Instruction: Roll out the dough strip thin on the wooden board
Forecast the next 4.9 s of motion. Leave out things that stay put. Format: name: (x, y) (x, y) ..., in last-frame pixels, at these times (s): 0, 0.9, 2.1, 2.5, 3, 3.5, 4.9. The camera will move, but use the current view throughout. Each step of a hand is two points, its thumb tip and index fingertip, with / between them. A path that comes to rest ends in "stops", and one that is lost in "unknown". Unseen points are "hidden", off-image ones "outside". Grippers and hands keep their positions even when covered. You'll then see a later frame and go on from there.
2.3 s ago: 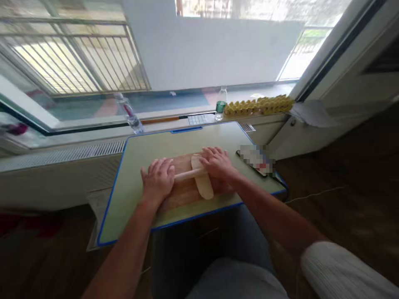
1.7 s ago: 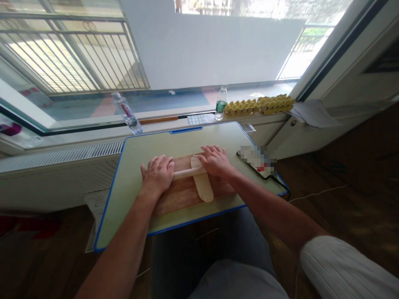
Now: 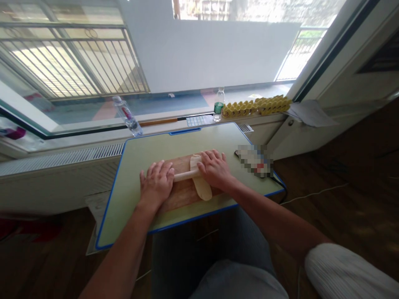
wooden rolling pin: (186, 174) (184, 168) (184, 170) (182, 163) (182, 164) (185, 170) (211, 161)
left hand: (171, 170)/(171, 164) (170, 157)/(170, 154) (170, 162)/(169, 158) (170, 151)/(168, 150) (171, 153)/(168, 151) (174, 163)/(173, 158) (192, 160)/(194, 154)
right hand: (199, 163)/(201, 153) (194, 152)/(197, 145) (192, 156)/(197, 147) (186, 144)/(194, 139) (183, 144)/(190, 139) (189, 154)/(193, 146) (224, 170)/(222, 166)

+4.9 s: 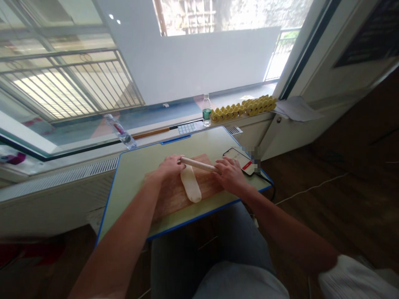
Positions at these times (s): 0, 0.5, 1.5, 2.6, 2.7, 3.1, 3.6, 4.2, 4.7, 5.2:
wooden rolling pin: (201, 165) (206, 164) (200, 169) (193, 177) (192, 177) (195, 176) (196, 177) (197, 180) (193, 194) (193, 194)
pale dough strip: (190, 183) (190, 181) (182, 176) (184, 180) (183, 180) (184, 181) stops
left hand: (183, 167)/(185, 160) (186, 164)/(185, 162) (168, 163)/(169, 159) (190, 201)/(190, 196) (190, 202)/(191, 198) (193, 199)/(187, 190) (189, 203)/(189, 197) (190, 199)/(190, 201) (176, 181)/(175, 176) (178, 184)/(179, 176)
right hand: (213, 173)/(212, 169) (216, 173)/(216, 170) (212, 178)/(212, 175) (206, 184)/(204, 179) (206, 185)/(204, 179) (209, 182)/(206, 178) (210, 184)/(208, 179) (210, 187)/(209, 182) (206, 195)/(203, 188) (202, 188)/(204, 176)

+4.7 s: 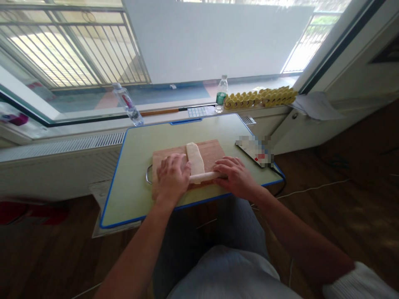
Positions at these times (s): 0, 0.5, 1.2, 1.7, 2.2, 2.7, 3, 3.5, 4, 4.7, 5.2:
wooden rolling pin: (201, 177) (201, 177) (202, 180) (202, 177) (201, 175) (199, 170) (199, 170) (196, 165) (198, 174) (199, 170) (198, 164)
left hand: (186, 162)/(184, 157) (187, 165)/(188, 158) (188, 172)/(188, 165) (190, 166)/(188, 157) (189, 165)/(187, 156) (189, 156)/(186, 148) (187, 159)/(186, 151) (186, 148)/(183, 145) (188, 157)/(183, 149) (192, 160)/(189, 152) (191, 147)/(187, 141)
right hand: (215, 179)/(212, 172) (212, 172)/(213, 161) (213, 183)/(215, 176) (214, 180)/(213, 167) (209, 175)/(211, 162) (206, 161)/(208, 153) (208, 171)/(208, 162) (202, 158)/(205, 150) (206, 170)/(212, 158) (206, 164)/(213, 154) (203, 152)/(212, 144)

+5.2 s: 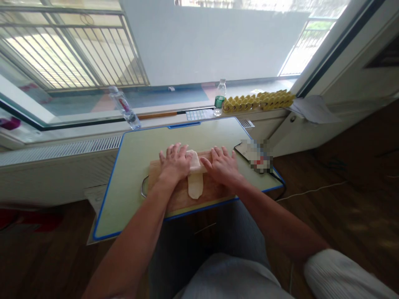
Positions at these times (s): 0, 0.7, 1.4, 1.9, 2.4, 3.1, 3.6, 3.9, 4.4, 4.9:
wooden rolling pin: (196, 169) (196, 171) (196, 173) (195, 166) (195, 169) (199, 179) (209, 169) (210, 168) (209, 167) (210, 172)
left hand: (190, 152)/(186, 146) (191, 159)/(186, 151) (192, 162)/(186, 152) (192, 149)/(186, 141) (193, 155)/(188, 146) (193, 177)/(187, 163) (197, 196)/(195, 178) (198, 195)/(203, 181) (207, 191)/(206, 192) (205, 195)/(205, 198)
right hand: (202, 158)/(211, 149) (203, 160)/(210, 150) (202, 163)/(207, 152) (197, 153)/(205, 143) (199, 157)/(205, 147) (210, 182)/(209, 177) (218, 176)/(218, 172) (218, 175)/(219, 172) (218, 175)/(219, 172) (219, 180)/(219, 178)

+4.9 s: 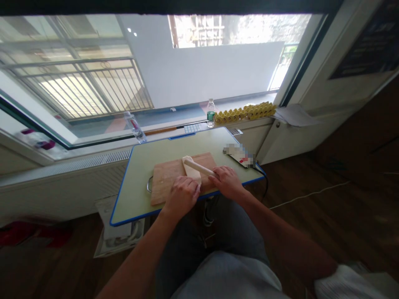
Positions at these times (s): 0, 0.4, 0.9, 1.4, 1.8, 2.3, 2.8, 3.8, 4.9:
wooden rolling pin: (203, 169) (193, 176) (193, 174) (194, 173) (195, 175) (194, 167) (194, 168) (193, 170) (193, 175)
pale dough strip: (193, 173) (193, 181) stops
left hand: (198, 186)/(198, 189) (193, 192)/(194, 191) (184, 167)/(183, 162) (186, 164)/(186, 157) (189, 167)/(187, 160) (188, 156)/(185, 152) (187, 156)/(187, 157) (188, 164)/(185, 159) (185, 167)/(184, 162)
right hand: (210, 176)/(212, 174) (204, 178)/(205, 175) (206, 167)/(205, 166) (204, 165)/(208, 157) (205, 167)/(209, 158) (199, 155)/(204, 150) unknown

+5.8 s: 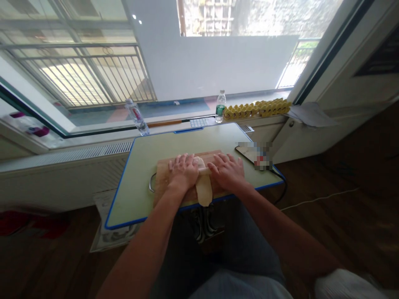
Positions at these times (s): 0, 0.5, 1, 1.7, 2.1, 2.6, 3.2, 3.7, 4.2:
wooden rolling pin: (202, 171) (196, 161) (197, 164) (196, 157) (194, 156) (193, 156) (196, 160) (195, 156) (193, 154)
left hand: (195, 161)/(192, 156) (190, 149)/(188, 149) (192, 156)/(191, 156) (189, 147)/(187, 152) (188, 142)/(184, 150) (187, 140)/(184, 149) (189, 151)/(186, 154) (189, 147)/(188, 150) (187, 139)/(186, 142)
right hand: (209, 163)/(213, 156) (201, 148)/(205, 145) unknown

